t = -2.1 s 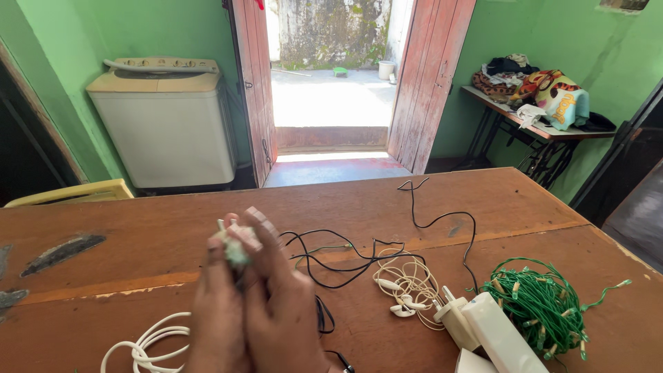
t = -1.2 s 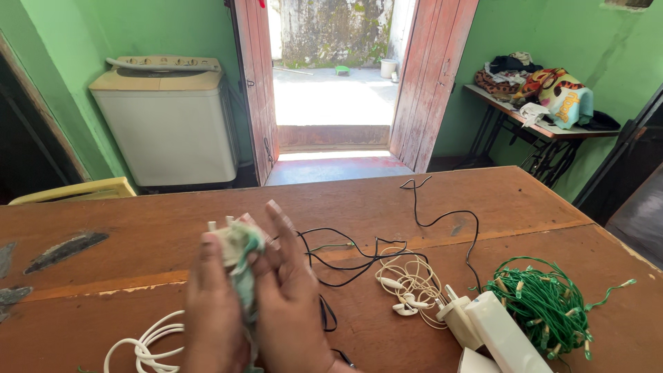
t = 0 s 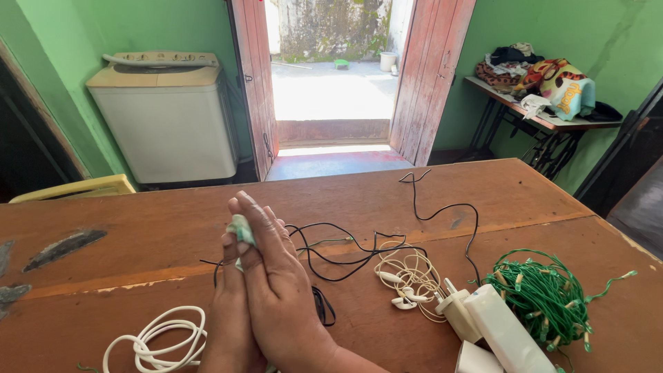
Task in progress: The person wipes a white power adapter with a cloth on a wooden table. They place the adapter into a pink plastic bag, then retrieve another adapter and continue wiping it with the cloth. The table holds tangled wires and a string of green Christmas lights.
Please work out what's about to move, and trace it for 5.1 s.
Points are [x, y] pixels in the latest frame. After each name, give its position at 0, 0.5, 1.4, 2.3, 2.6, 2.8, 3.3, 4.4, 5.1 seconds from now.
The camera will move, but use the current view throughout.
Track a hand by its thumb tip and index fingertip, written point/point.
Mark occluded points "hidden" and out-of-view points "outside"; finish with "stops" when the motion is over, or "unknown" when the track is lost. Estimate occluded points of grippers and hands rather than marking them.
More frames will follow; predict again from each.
cream-white power adapter: [256, 240] [290, 244] [295, 253] [263, 247] [260, 260] [271, 263] [263, 259] [252, 246] [233, 248]
pale green and white cloth: [241, 233] [299, 231] [312, 245] [288, 280] [284, 285] [298, 271] [288, 277] [282, 253] [259, 269]
left hand: [218, 232]/[260, 231] [292, 253]/[292, 224] [303, 256]/[304, 234] [275, 249]/[263, 238] [273, 263]/[244, 231] [272, 258]/[241, 217] [245, 243]/[272, 258] [245, 251]/[250, 241] [220, 242]/[241, 247]
right hand: [247, 245]/[240, 193] [312, 203]/[307, 178] [333, 186]/[328, 157] [277, 212]/[278, 207] [266, 245]/[255, 232] [274, 236]/[267, 211] [265, 234]/[269, 192] [295, 202]/[283, 196] [260, 249]/[254, 192]

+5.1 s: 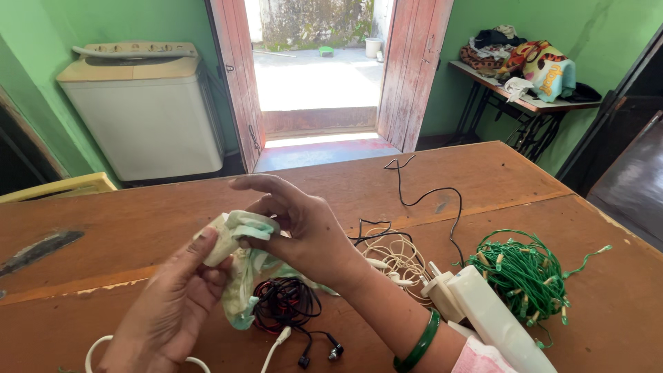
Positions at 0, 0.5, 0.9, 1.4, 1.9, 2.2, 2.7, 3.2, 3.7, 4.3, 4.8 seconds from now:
cream-white power adapter: [219, 239] [217, 232] [226, 243] [241, 245] [235, 236] [232, 233] [190, 225] [20, 248] outside outside outside
pale green and white cloth: [247, 259] [252, 252] [258, 258] [283, 254] [322, 272] [279, 290] stops
left hand: [204, 233]/[227, 238] [214, 238]/[220, 221] [206, 228]/[231, 237] [234, 243]/[233, 216] [224, 234]/[236, 223] [223, 234]/[225, 219] [175, 234]/[175, 223] [9, 262]/[17, 250] outside outside unknown
right hand: [244, 239]/[235, 181] [243, 228]/[253, 188] [257, 228]/[255, 186] [263, 221]/[271, 177] [305, 255]/[295, 209] [254, 232]/[248, 203] [194, 221]/[205, 207] [0, 259]/[23, 225] outside outside outside

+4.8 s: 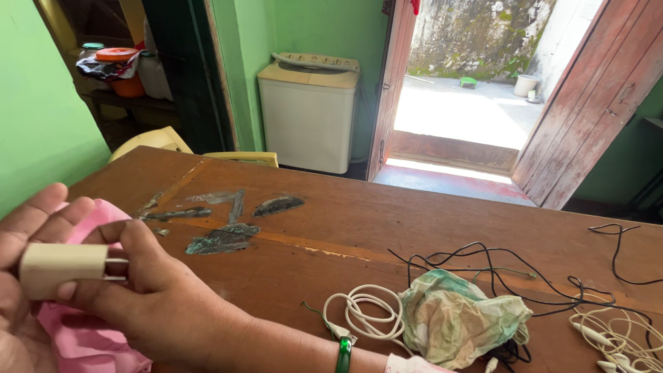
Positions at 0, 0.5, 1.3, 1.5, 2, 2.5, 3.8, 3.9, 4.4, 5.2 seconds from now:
cream-white power adapter: [64, 271] [124, 295] [120, 301] [150, 304] [150, 304] hidden hidden hidden hidden hidden
white USB power adapter: outside outside outside outside outside outside hidden hidden [644, 352] [437, 236]
left hand: outside/[60, 202] [12, 238]/[87, 205] [43, 225]/[96, 211] [69, 213]/[115, 220] [257, 197]/[292, 185] [397, 208]/[418, 209] outside outside [626, 286]/[621, 281] [441, 236]/[439, 231]
right hand: [72, 283]/[90, 243] [151, 307]/[132, 271] [141, 274]/[126, 268] [155, 264]/[128, 263] [287, 229]/[273, 236] [421, 291]/[401, 260] outside outside outside [482, 291]/[478, 257]

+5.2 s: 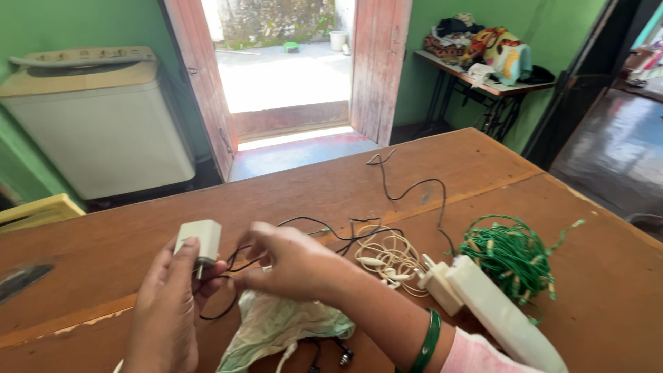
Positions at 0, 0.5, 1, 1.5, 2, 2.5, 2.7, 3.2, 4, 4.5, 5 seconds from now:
pale green and white cloth: [285, 323] [281, 320] [281, 288] [285, 290] [271, 283] [256, 265] [269, 282] [263, 285] [246, 289] [242, 277] [256, 284]
white USB power adapter: [198, 242] [203, 252] [236, 256] [228, 257] [231, 246] [223, 250] [230, 244] [225, 247] [196, 230] [190, 230] [222, 232]
left hand: [188, 246]/[200, 235] [203, 256]/[197, 235] [251, 263]/[235, 239] [249, 256]/[232, 233] [248, 249]/[230, 221] [240, 245]/[229, 238] [248, 247]/[229, 227] [247, 248]/[229, 226] [204, 232]/[204, 217] [197, 233]/[200, 218] [228, 229]/[224, 217]
right hand: [235, 289]/[242, 246] [258, 300]/[256, 294] [247, 229]/[247, 225] [251, 243]/[242, 239] [261, 237]/[240, 221] [240, 248]/[216, 229] [258, 236]/[237, 217] [250, 245]/[228, 220] [237, 252]/[223, 222] [222, 268]/[216, 228] [243, 226]/[225, 212]

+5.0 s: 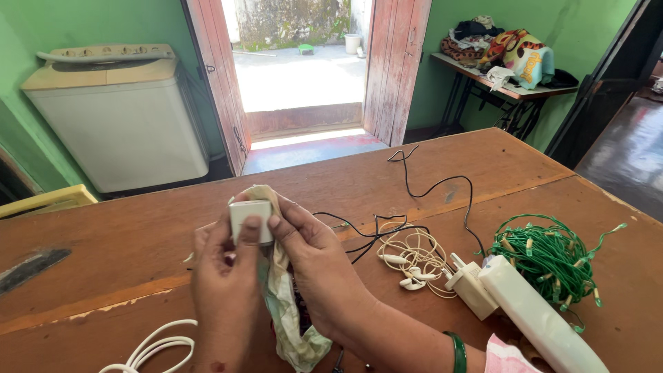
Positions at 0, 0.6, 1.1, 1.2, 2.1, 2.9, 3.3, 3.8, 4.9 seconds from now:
pale green and white cloth: [280, 280] [257, 255] [252, 277] [246, 264] [276, 294] [250, 220] [250, 223] [287, 271] [282, 293]
white USB power adapter: [251, 222] [215, 223] [205, 222] [201, 218] [243, 227] hidden hidden [292, 240] [251, 238]
left hand: [255, 219]/[250, 208] [216, 222]/[230, 219] [203, 220]/[227, 220] [196, 217]/[215, 218] [228, 221]/[243, 204] [218, 217]/[251, 212] [245, 227]/[251, 220] [274, 221]/[286, 211] [220, 219]/[245, 221]
right hand: [273, 216]/[252, 201] [257, 251]/[238, 222] [256, 266]/[237, 238] [246, 261]/[223, 222] [273, 228]/[255, 200] [254, 244]/[256, 190] [265, 224]/[274, 187] [298, 187]/[261, 189] [261, 229]/[249, 224]

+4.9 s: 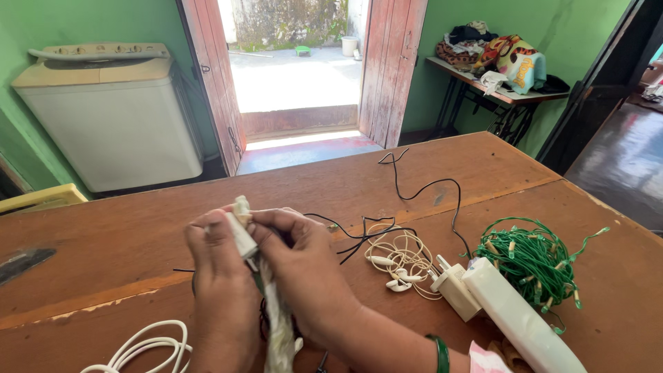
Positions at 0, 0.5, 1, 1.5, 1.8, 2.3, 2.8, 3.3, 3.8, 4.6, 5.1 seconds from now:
pale green and white cloth: [269, 290] [271, 285] [259, 298] [253, 304] [258, 288] [256, 288] [256, 300] [249, 292] [259, 320] [258, 304] [268, 306]
white USB power adapter: [240, 236] [243, 234] [220, 233] [194, 230] [207, 230] [205, 243] [200, 255] [205, 248] [221, 241] [227, 240] [228, 245]
left hand: [209, 217]/[234, 220] [210, 220]/[229, 201] [187, 216]/[207, 208] [156, 213]/[175, 197] [190, 220]/[203, 210] [187, 207]/[210, 237] [205, 228]/[213, 245] [187, 221]/[201, 244] [196, 213]/[213, 227] [216, 226]/[232, 250] [228, 243]/[242, 235]
right hand: [250, 227]/[238, 222] [261, 216]/[253, 219] [243, 228]/[228, 223] [241, 235]/[221, 228] [253, 227]/[234, 220] [230, 252]/[225, 229] [224, 267]/[219, 247] [231, 248]/[238, 244] [246, 242]/[256, 240] [257, 230]/[261, 234] [257, 247]/[263, 244]

